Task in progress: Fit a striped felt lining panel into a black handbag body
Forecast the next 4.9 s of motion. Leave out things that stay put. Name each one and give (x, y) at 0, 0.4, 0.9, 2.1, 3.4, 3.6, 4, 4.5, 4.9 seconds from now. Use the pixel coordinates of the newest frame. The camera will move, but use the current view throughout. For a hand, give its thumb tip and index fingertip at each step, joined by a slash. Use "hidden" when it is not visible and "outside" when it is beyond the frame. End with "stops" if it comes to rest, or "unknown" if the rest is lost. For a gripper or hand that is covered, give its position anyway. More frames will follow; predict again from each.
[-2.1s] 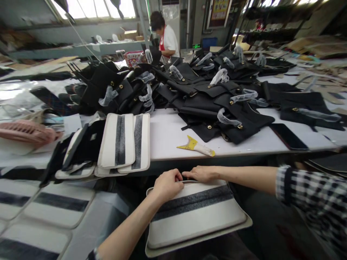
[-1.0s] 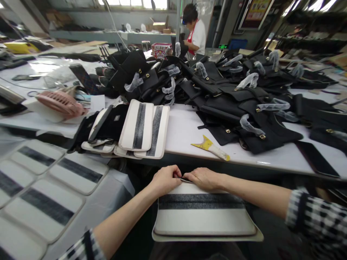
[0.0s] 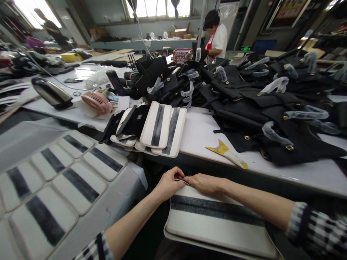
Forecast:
black handbag body with striped felt panel: (215, 215) (216, 216) (216, 217) (212, 211) (207, 209) stops
left hand: (184, 184)/(183, 179) (177, 184)/(178, 179) (178, 185)/(179, 179) (176, 179)/(179, 179) (177, 181)/(178, 178) (177, 182)/(178, 178) (176, 183)/(179, 179) (178, 182)/(179, 179) (176, 180)/(176, 180)
right hand: (187, 181)/(188, 189) (186, 181)/(181, 187) (176, 179)/(180, 190) (186, 180)/(183, 181) (183, 178)/(182, 184) (183, 178)/(182, 184) (183, 178)/(182, 184) (183, 177)/(183, 184) (179, 177)/(184, 185)

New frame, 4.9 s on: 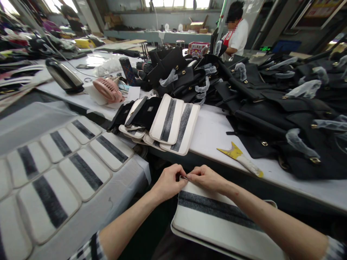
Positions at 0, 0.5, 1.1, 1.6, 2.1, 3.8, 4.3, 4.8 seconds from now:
black handbag body with striped felt panel: (220, 214) (214, 218) (223, 212) (226, 215) (229, 220) (223, 212) (224, 213) (212, 207)
left hand: (184, 180)/(184, 180) (185, 187)/(189, 185) (190, 189)/(197, 184) (198, 189)/(207, 185) (217, 197)/(221, 188) (266, 253)/(258, 258) stops
right hand: (188, 177)/(192, 186) (189, 185)/(185, 181) (250, 201)/(238, 192) (252, 200)/(238, 193) (227, 194)/(222, 193) unknown

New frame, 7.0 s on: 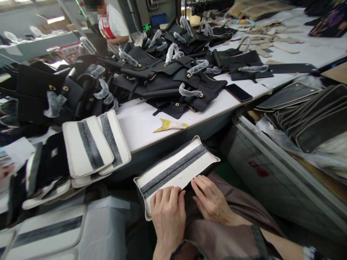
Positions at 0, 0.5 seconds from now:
left hand: (182, 192)/(182, 192) (176, 195)/(173, 195)
right hand: (197, 197)/(192, 182) (189, 203)/(182, 190)

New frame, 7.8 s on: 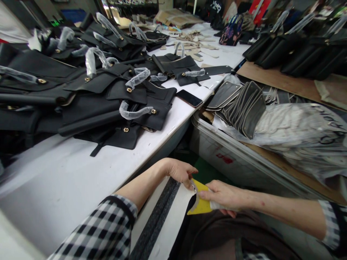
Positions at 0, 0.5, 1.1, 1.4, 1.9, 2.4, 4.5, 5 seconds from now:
black handbag body with striped felt panel: (160, 215) (161, 212) (161, 210) (161, 210) (157, 216) (162, 225) (159, 225) (162, 217)
yellow notched scraper tool: (203, 200) (200, 200) (200, 195) (200, 194) (190, 199) (191, 205) (159, 169) (175, 166)
left hand: (191, 196)/(197, 171) (190, 197)/(199, 172) (189, 191)/(196, 178) (188, 192)/(196, 182) (184, 191)/(189, 176) (193, 189)/(190, 184) (159, 178)/(167, 173) (160, 178)/(168, 180)
right hand: (198, 194)/(207, 204) (197, 194)/(202, 204) (194, 190)/(205, 198) (194, 189)/(206, 197) (184, 192)/(202, 206) (188, 195)/(196, 217) (159, 176)/(158, 185) unknown

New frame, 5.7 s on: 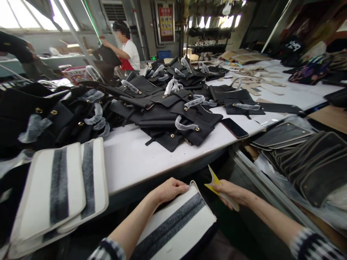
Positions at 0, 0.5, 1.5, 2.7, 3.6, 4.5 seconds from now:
black handbag body with striped felt panel: (176, 222) (177, 220) (179, 218) (180, 220) (168, 227) (168, 226)
yellow notched scraper tool: (220, 188) (200, 173) (199, 179) (203, 186) (204, 200) (198, 181)
left hand: (190, 188)/(188, 196) (189, 187)/(184, 172) (189, 187)/(186, 191) (189, 187)/(186, 191) (193, 182)/(191, 190) (189, 186)/(194, 186)
right hand: (207, 185)/(212, 197) (188, 167)/(197, 170) (183, 175)/(192, 175) (186, 176)/(194, 180) (192, 182)/(200, 191) (192, 175)/(190, 167)

